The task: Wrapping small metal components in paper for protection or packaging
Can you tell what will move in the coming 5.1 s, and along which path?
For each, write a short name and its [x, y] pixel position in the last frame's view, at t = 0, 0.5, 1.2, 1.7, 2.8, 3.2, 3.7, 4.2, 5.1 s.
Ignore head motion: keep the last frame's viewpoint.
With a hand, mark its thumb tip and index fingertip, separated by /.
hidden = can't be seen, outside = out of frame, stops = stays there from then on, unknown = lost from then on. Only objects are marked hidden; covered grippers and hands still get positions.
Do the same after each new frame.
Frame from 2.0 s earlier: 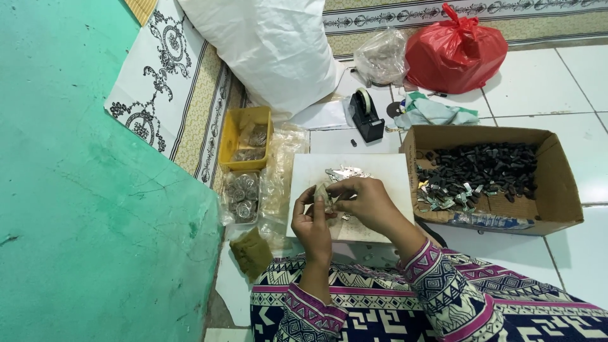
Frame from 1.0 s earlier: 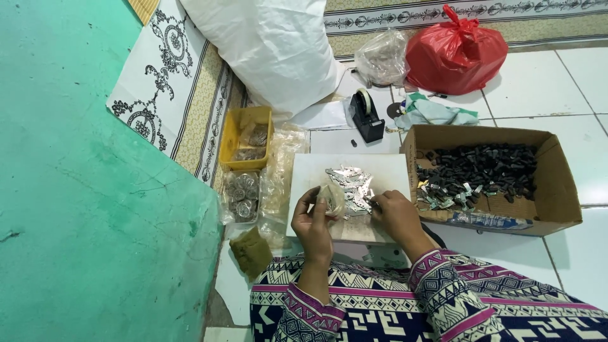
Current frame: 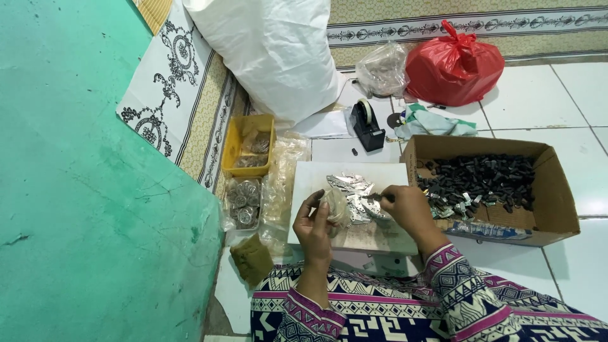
small clear plastic bag: [336, 208] [334, 209] [330, 205] [324, 205] [326, 205] [326, 205] [326, 205] [330, 210] [331, 206]
bunch of flat metal pieces: [376, 197] [351, 190] [334, 182] hidden hidden hidden hidden hidden hidden
bunch of flat metal pieces: hidden hidden hidden hidden hidden [363, 184] [333, 197] [326, 197] hidden
left hand: [326, 202]/[323, 190] [321, 202]/[316, 193] [317, 201]/[315, 193] [314, 202]/[307, 196] [318, 204]/[313, 198] [320, 203]/[314, 196] [316, 203]/[311, 196] [324, 204]/[322, 197] [323, 203]/[306, 194]
right hand: [383, 200]/[383, 196] [362, 194]/[361, 188] [331, 190]/[325, 179] [356, 194]/[354, 182] [360, 209]/[358, 204] [367, 191]/[365, 185] [344, 199]/[340, 195] [333, 202]/[327, 197] [353, 194]/[357, 187]

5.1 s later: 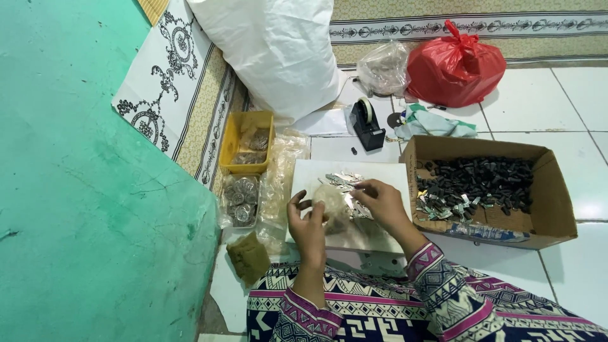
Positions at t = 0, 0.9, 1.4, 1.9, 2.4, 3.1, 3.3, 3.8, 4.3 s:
bunch of flat metal pieces: hidden [365, 203] [361, 177] [333, 194] [331, 201] hidden hidden hidden hidden
left hand: [322, 203]/[305, 193] [327, 206]/[329, 207] [331, 209]/[332, 212] [330, 208]/[332, 212] [328, 207]/[329, 212] [312, 206]/[313, 209] [311, 208]/[311, 210] [313, 206]/[313, 207] [327, 205]/[326, 208]
right hand: [352, 194]/[356, 187] [362, 213]/[364, 206] [354, 182]/[358, 175] [331, 205]/[336, 199] [331, 211]/[332, 198] [356, 185]/[354, 176] [353, 193]/[356, 180] [342, 203]/[339, 191] [352, 207]/[350, 200]

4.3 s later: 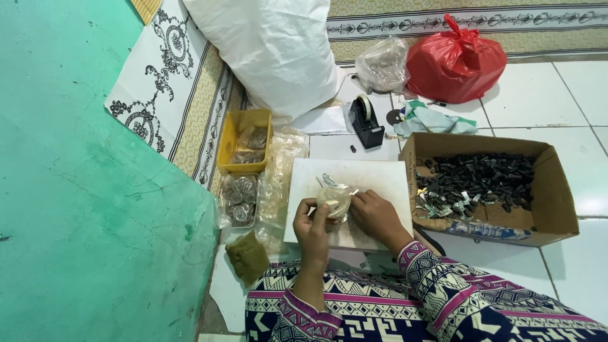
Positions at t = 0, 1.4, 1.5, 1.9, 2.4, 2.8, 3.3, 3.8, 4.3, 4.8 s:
small clear plastic bag: [333, 203] [337, 214] [338, 214] [332, 207] [321, 206] [334, 208] [340, 212] [336, 209] stops
pile of flat silver metal pieces: [338, 190] [350, 199] [350, 199] [350, 199] [350, 199] [346, 196] [339, 193] [338, 194] [336, 199] [336, 199]
bunch of flat metal pieces: hidden hidden hidden hidden hidden hidden hidden hidden [353, 194] [367, 187]
left hand: [326, 204]/[325, 207] [326, 201]/[325, 204] [326, 200]/[326, 204] [319, 202]/[316, 203] [310, 203]/[310, 205] [325, 206]/[326, 207] [328, 207]/[327, 209] [324, 205]/[324, 207] stops
right hand: [351, 205]/[350, 199] [335, 199]/[346, 184] [333, 202]/[341, 191] [344, 194]/[347, 173] [369, 224]/[368, 196] [351, 220]/[350, 197] [351, 220]/[354, 214] [353, 215]/[357, 211] [365, 200]/[362, 197] [374, 191]/[369, 185]

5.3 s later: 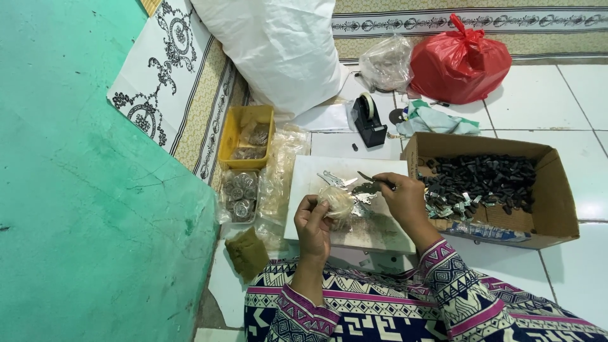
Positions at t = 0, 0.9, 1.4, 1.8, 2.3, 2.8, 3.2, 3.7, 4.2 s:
bunch of flat metal pieces: [372, 182] [339, 189] [330, 184] [337, 181] [333, 196] hidden hidden hidden hidden
left hand: [324, 201]/[323, 203] [327, 198]/[327, 202] [322, 195]/[321, 200] [324, 196]/[325, 200] [321, 197]/[321, 201] [324, 198]/[326, 203] [332, 202]/[332, 207] [344, 208]/[338, 212] [321, 206]/[321, 204]
right hand: [383, 185]/[375, 178] [348, 190]/[340, 185] [337, 190]/[335, 181] [343, 180]/[339, 174] [338, 199]/[335, 194] [360, 196]/[357, 200] [342, 200]/[343, 202] [355, 202]/[352, 202] [356, 194]/[358, 184]

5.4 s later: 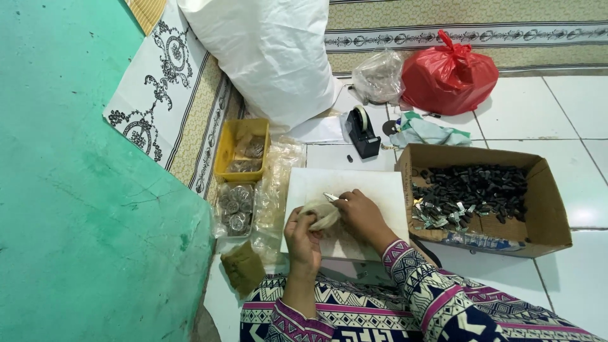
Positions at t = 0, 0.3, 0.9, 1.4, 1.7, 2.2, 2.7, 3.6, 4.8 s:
small clear plastic bag: [321, 216] [323, 214] [327, 217] [329, 223] [328, 225] [331, 223] [324, 217] [335, 218] [330, 224]
pile of flat silver metal pieces: [333, 199] [335, 201] [341, 205] [341, 205] [341, 205] [341, 205] [347, 207] [341, 205] [341, 205]
bunch of flat metal pieces: hidden hidden [355, 194] [336, 191] [323, 210] hidden hidden hidden hidden
bunch of flat metal pieces: hidden hidden hidden hidden hidden hidden hidden [355, 210] [327, 204]
left hand: [313, 215]/[309, 210] [318, 211]/[314, 209] [316, 205]/[312, 208] [313, 202]/[315, 210] [312, 205]/[315, 212] [320, 209]/[315, 210] [314, 210]/[306, 211] [323, 208]/[316, 208] [317, 205]/[315, 206]
right hand: [342, 210]/[337, 205] [347, 212]/[341, 205] [359, 201]/[356, 192] [340, 195]/[341, 183] [328, 216]/[326, 207] [342, 213]/[335, 202] [355, 221]/[366, 198] [367, 213]/[362, 206] [331, 214]/[331, 205]

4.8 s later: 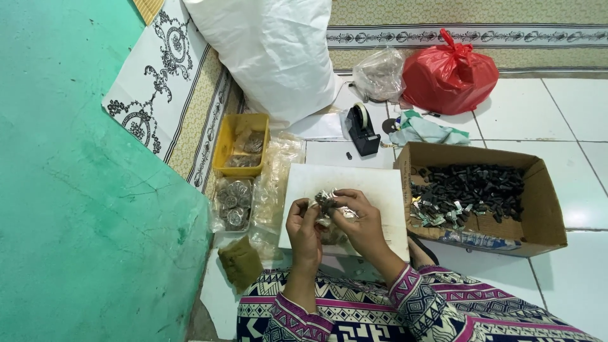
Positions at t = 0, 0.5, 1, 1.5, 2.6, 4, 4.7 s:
small clear plastic bag: [328, 222] [329, 225] [314, 220] [292, 216] [333, 226] stops
pile of flat silver metal pieces: [342, 206] [342, 206] [342, 206] [327, 201] [348, 206] hidden [342, 201]
left hand: [315, 202]/[313, 203] [318, 206]/[314, 205] [296, 210]/[289, 207] [275, 210]/[269, 209] [318, 211]/[315, 207] [320, 203]/[321, 201] [327, 206]/[324, 202]
right hand: [329, 212]/[329, 203] [340, 217]/[333, 207] [364, 224]/[364, 206] [314, 226]/[313, 203] [360, 219]/[361, 208] [332, 207]/[336, 201] [341, 220]/[336, 208]

